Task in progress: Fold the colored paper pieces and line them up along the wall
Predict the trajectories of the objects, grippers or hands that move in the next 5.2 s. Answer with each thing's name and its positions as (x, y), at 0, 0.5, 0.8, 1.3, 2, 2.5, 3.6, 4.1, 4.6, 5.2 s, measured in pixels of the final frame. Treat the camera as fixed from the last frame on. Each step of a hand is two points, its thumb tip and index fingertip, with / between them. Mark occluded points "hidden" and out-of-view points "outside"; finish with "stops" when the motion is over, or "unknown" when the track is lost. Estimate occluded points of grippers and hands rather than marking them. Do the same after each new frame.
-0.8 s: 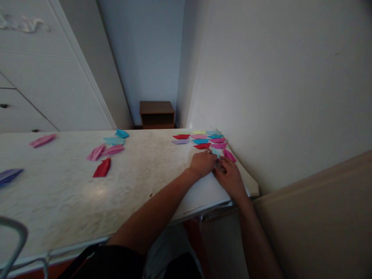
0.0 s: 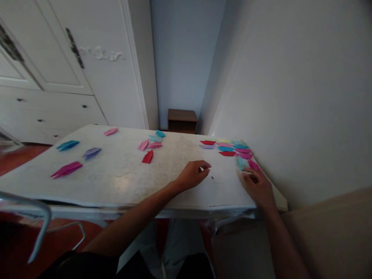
red paper boat: (148, 157) (148, 157) (148, 159) (149, 156) (159, 168) (217, 165) (230, 160) (230, 162) stops
magenta paper boat: (67, 169) (67, 169) (67, 169) (67, 169) (67, 169) (67, 169) (67, 169) (67, 169) (67, 169) (76, 171)
left hand: (208, 170)/(211, 168) (150, 176)/(155, 175) (143, 174)/(149, 173) (134, 166)/(140, 165) (150, 175)/(153, 176) (151, 173)/(153, 172) (196, 183)/(198, 185) (195, 184)/(198, 185) (192, 184)/(196, 186) (69, 175)/(71, 167)
right hand: (244, 173)/(244, 169) (178, 165)/(179, 160) (146, 159)/(151, 157) (148, 160)/(151, 157) (160, 171)/(162, 167) (219, 164)/(217, 165) (224, 169)/(225, 162) (229, 171)/(227, 164) (225, 171)/(223, 169) (153, 188)/(154, 188)

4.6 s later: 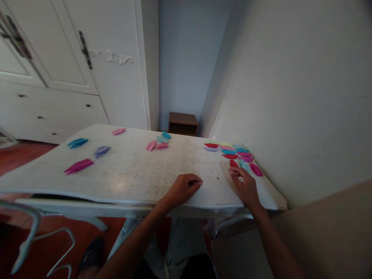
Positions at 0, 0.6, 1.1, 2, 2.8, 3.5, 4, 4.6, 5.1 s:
magenta paper boat: (79, 166) (87, 168) (94, 166) (124, 181) (158, 181) (171, 178) (215, 165) (224, 164) (225, 167)
left hand: (200, 183)/(204, 185) (84, 171)/(85, 164) (76, 175)/(79, 170) (112, 173)/(116, 168) (154, 175)/(154, 173) (171, 171)/(168, 168) (219, 161)/(215, 159) (225, 164)/(225, 160) (227, 169)/(230, 164)
right hand: (231, 172)/(228, 170) (164, 185)/(164, 186) (153, 188)/(154, 188) (151, 187)/(153, 181) (159, 179)/(156, 181) (176, 177)/(172, 178) (230, 175)/(226, 174) (228, 178)/(224, 176) (227, 179)/(223, 176)

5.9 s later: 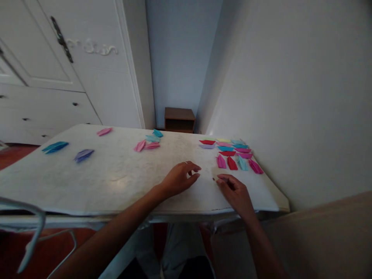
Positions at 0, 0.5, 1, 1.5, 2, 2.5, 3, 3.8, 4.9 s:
pink paper boat: (152, 146) (152, 146) (153, 153) (153, 159) (145, 170) (152, 172) (187, 160) (209, 157) (211, 159)
left hand: (198, 175)/(201, 171) (148, 175)/(153, 174) (145, 177)/(151, 177) (140, 172)/(145, 169) (140, 171)/(143, 171) (148, 175)/(149, 173) (186, 161)/(184, 162) (207, 158)/(207, 156) (199, 162)/(201, 160)
right hand: (219, 179)/(217, 177) (165, 158)/(165, 155) (154, 156)/(151, 152) (152, 157)/(151, 157) (147, 164)/(147, 166) (150, 171)/(152, 170) (189, 161)/(189, 155) (210, 170)/(207, 162) (213, 168)/(209, 165)

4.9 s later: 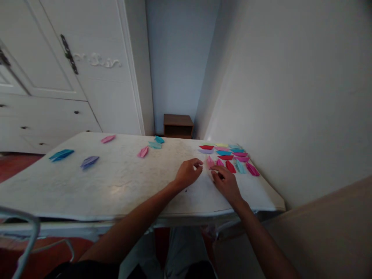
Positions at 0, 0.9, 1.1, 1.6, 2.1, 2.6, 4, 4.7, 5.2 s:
pink paper boat: (143, 152) (141, 154) (136, 155) (153, 161) (238, 173) (257, 179) (260, 179) (264, 185) (264, 185)
left hand: (200, 167)/(202, 165) (119, 172)/(124, 171) (120, 172)/(125, 171) (122, 172)/(126, 170) (193, 182)/(197, 182) (203, 186)/(205, 186) (203, 187)/(206, 188) (173, 183)/(176, 183) (91, 167)/(83, 162)
right hand: (213, 172)/(209, 169) (138, 156)/(143, 156) (139, 159)/(141, 156) (154, 164)/(161, 162) (241, 176)/(243, 176) (263, 183)/(261, 180) (250, 183)/(249, 178) (191, 181)/(188, 180) (189, 186)/(189, 184)

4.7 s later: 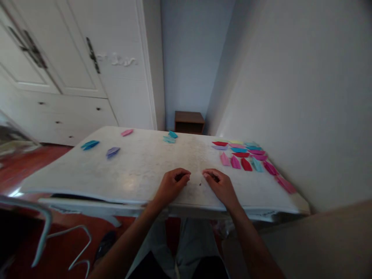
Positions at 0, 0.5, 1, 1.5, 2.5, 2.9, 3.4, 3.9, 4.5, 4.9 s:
lavender paper boat: (113, 152) (113, 152) (106, 152) (112, 151) (173, 173) (203, 179) (208, 174) (216, 165) (267, 181) (270, 179)
left hand: (188, 175)/(190, 176) (114, 156)/(107, 152) (105, 152)/(101, 151) (107, 157)/(105, 152) (167, 173)/(169, 159) (202, 177)/(199, 161) (211, 174)/(205, 173) (218, 165)/(212, 165) (262, 179)/(264, 176) (268, 181)/(266, 177)
right hand: (205, 174)/(202, 173) (204, 179)/(203, 178) (205, 181)/(204, 179) (205, 181)/(204, 179) (202, 180)/(201, 177) (206, 178)/(204, 179) (212, 174)/(208, 175) (226, 173)/(221, 171) (265, 193)/(258, 190) (270, 194)/(269, 183)

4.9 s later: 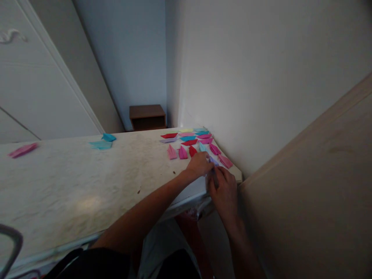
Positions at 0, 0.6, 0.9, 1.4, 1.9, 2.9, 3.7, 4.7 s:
light blue paper boat: (101, 145) (101, 145) (101, 145) (101, 145) (101, 145) (80, 178) (87, 185) (146, 160)
left hand: (212, 164)/(212, 160) (213, 165)/(215, 166) (209, 165)/(213, 165) (146, 178)/(151, 177) (65, 190)/(78, 188) (53, 185)/(51, 179) (67, 199)/(73, 203) (137, 161)/(139, 164)
right hand: (212, 177)/(212, 167) (212, 175)/(212, 167) (213, 173)/(212, 165) (162, 173)/(161, 167) (105, 156)/(100, 146) (46, 193)/(62, 186) (61, 198)/(75, 190) (138, 166)/(137, 158)

